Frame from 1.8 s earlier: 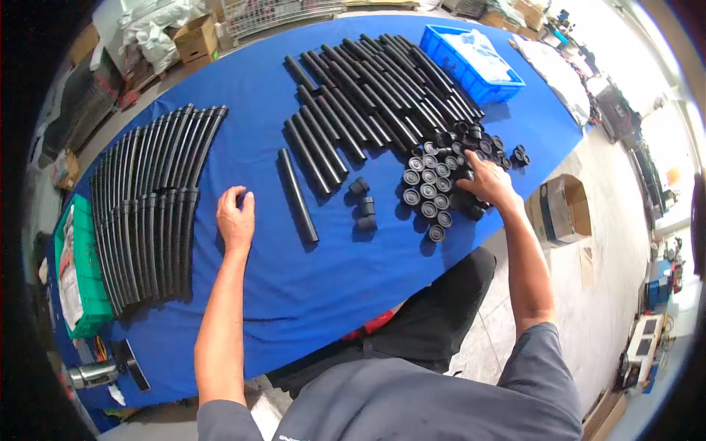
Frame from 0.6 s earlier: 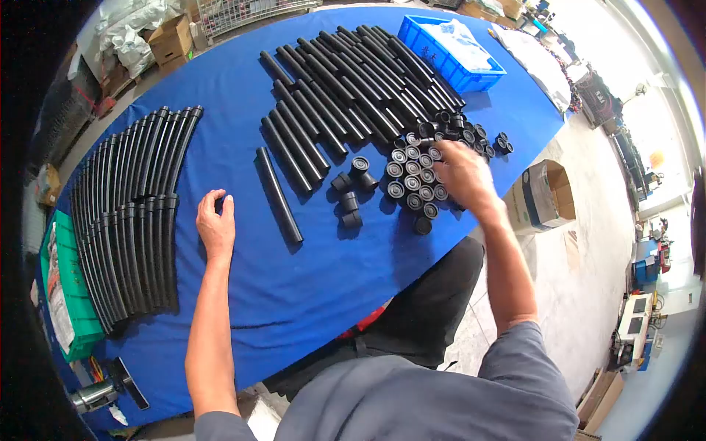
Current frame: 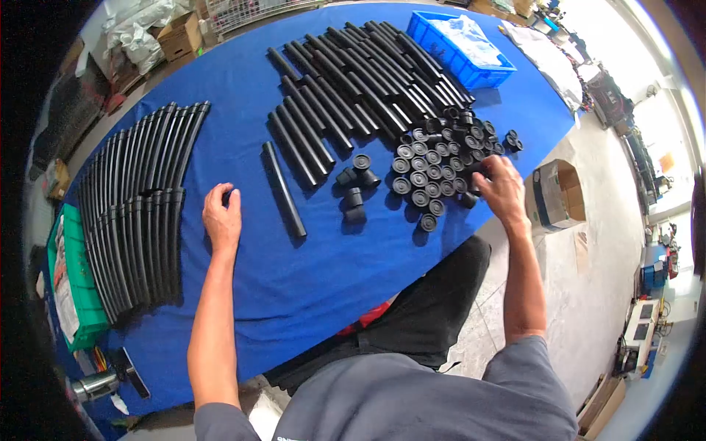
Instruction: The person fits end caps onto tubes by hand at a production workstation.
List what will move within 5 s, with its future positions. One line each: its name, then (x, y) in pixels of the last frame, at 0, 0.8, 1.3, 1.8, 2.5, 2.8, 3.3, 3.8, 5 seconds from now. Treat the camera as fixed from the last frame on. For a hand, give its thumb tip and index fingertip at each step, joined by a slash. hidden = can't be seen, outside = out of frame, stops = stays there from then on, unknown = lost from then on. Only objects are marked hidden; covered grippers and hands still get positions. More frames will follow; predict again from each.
black end cap: (353, 197) (353, 197) (353, 197) (353, 197) (353, 197) (353, 197) (353, 197) (353, 197) (321, 237)
black end cap: (482, 172) (376, 203) stops
black end cap: hidden hidden (471, 201) (377, 157) stops
black end cap: hidden hidden hidden hidden hidden hidden (464, 138) (390, 209) (383, 191)
right hand: (473, 178)/(482, 167) (470, 205)/(473, 190) (470, 209)/(478, 195) (382, 159)/(369, 140) (455, 139)/(481, 130) (461, 144)/(480, 130) (456, 147)/(458, 129) (384, 223)/(388, 198) (336, 202)/(336, 199)

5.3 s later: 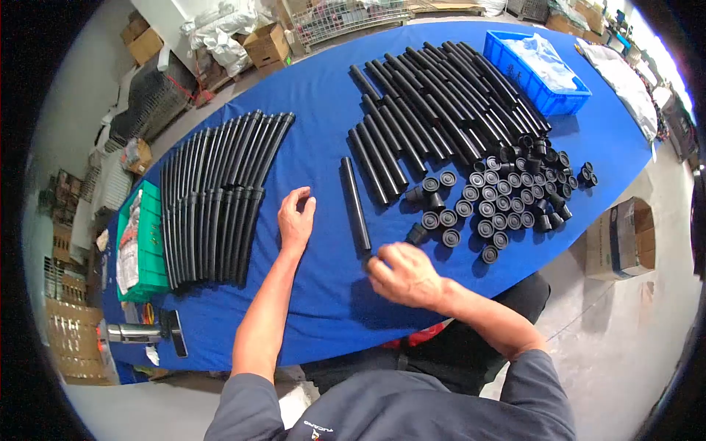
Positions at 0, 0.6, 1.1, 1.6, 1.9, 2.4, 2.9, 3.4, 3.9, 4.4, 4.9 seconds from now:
black plastic tube: (355, 204) (327, 237) (325, 297) (365, 301) (359, 300) (364, 305) (360, 308) (315, 291) (351, 301) (349, 313) (354, 310)
black end cap: (372, 262) (382, 253) (383, 240) stops
left hand: (310, 202)/(306, 190) (334, 251)/(344, 242) (320, 301)/(327, 286) (359, 315)/(357, 295) (345, 310)/(337, 295) (346, 323)/(344, 309) (346, 324)/(343, 310) (331, 307)/(329, 285) (345, 307)/(326, 291) (343, 329)/(336, 310) (342, 321)/(342, 310)
right hand: (378, 275)/(379, 270) (394, 270)/(394, 260) (391, 258)/(393, 246) (368, 320)/(349, 280) (369, 313)/(352, 283) (377, 319)/(360, 303) (376, 320)/(355, 299) (372, 329)/(350, 288) (370, 309)/(360, 291) (376, 320)/(349, 300) (376, 314)/(353, 298)

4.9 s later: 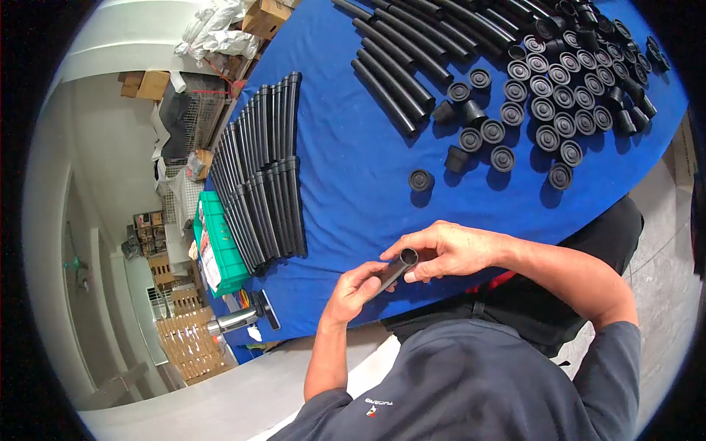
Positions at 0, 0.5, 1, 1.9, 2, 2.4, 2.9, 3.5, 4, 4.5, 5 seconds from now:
black plastic tube: (393, 272) (395, 270) (394, 271) (338, 242) (337, 244) (334, 240) (345, 230) (341, 230) (356, 226) stops
black end cap: (420, 180) (420, 180) (420, 180) (420, 180) (420, 180) (413, 210) (421, 208) (418, 214) (435, 212) (429, 211) (429, 216)
left hand: (381, 287)/(389, 268) (387, 285)/(390, 272) (384, 290)/(392, 267) (360, 239)/(358, 223) (356, 239)/(358, 221) (343, 236)/(349, 220) (360, 227)/(361, 212) (363, 228)/(364, 211) (335, 236)/(339, 214) (344, 232)/(343, 214) (346, 236)/(344, 220)
right hand: (410, 279)/(385, 261) (407, 281)/(383, 259) (408, 280)/(388, 265) (403, 214)/(378, 182) (419, 195)/(393, 172) (414, 226)/(404, 198) (413, 228)/(405, 201) (407, 230)/(395, 205) (409, 232)/(412, 212) (411, 228)/(408, 203) (407, 234)/(412, 215)

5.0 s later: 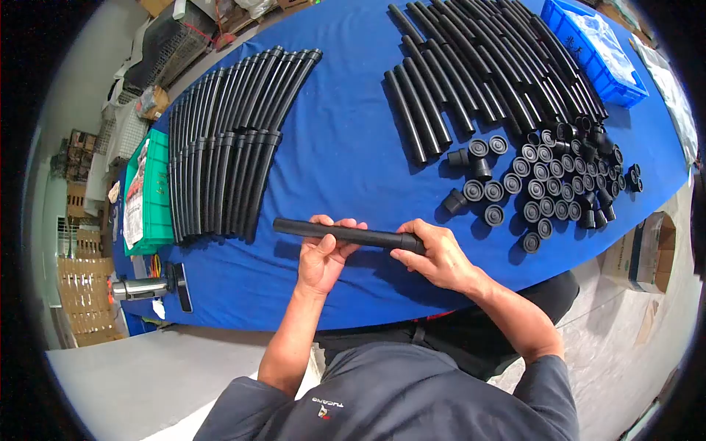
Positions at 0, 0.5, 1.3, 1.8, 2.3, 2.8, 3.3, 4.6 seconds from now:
black end cap: (413, 243) (407, 245) (402, 250) (390, 251) (396, 252) (398, 251) (390, 251) (397, 252)
right hand: (396, 254)/(402, 238) (396, 257)/(401, 239) (394, 262)/(399, 239) stops

